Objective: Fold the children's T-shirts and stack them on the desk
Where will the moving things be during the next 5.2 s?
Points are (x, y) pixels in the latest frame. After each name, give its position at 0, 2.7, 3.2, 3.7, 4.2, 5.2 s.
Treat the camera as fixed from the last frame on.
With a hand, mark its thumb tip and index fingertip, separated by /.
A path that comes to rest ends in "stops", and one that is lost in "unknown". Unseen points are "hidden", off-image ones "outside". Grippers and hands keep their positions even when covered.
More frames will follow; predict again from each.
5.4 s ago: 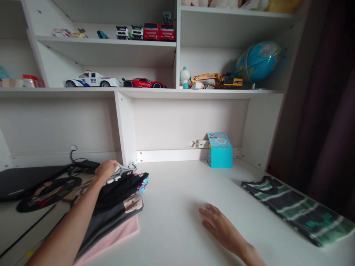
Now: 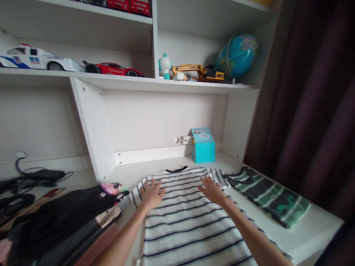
white T-shirt with black stripes: (191, 218) (221, 214) (214, 216) (214, 216) (202, 222) (190, 229)
left hand: (165, 190)/(161, 182) (173, 160)/(172, 159) (180, 181)/(178, 175) unknown

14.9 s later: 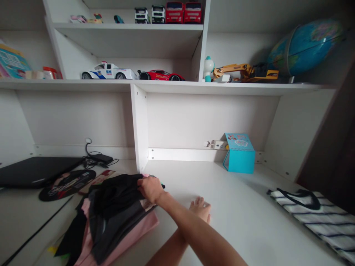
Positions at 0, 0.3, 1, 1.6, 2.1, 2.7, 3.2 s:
black T-shirt with colorful print: (119, 190) (164, 175) (233, 198) (242, 207) (255, 221) (243, 190) (231, 225)
left hand: (215, 217)/(215, 213) (223, 250)/(236, 234) (220, 228)/(224, 215) unknown
right hand: (138, 186)/(139, 187) (202, 150)/(201, 153) (244, 234)/(240, 227) unknown

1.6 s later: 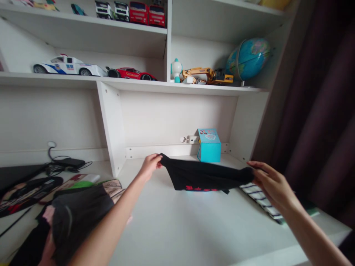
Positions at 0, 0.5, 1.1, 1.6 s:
black T-shirt with colorful print: (199, 190) (201, 197) (195, 175) (194, 207)

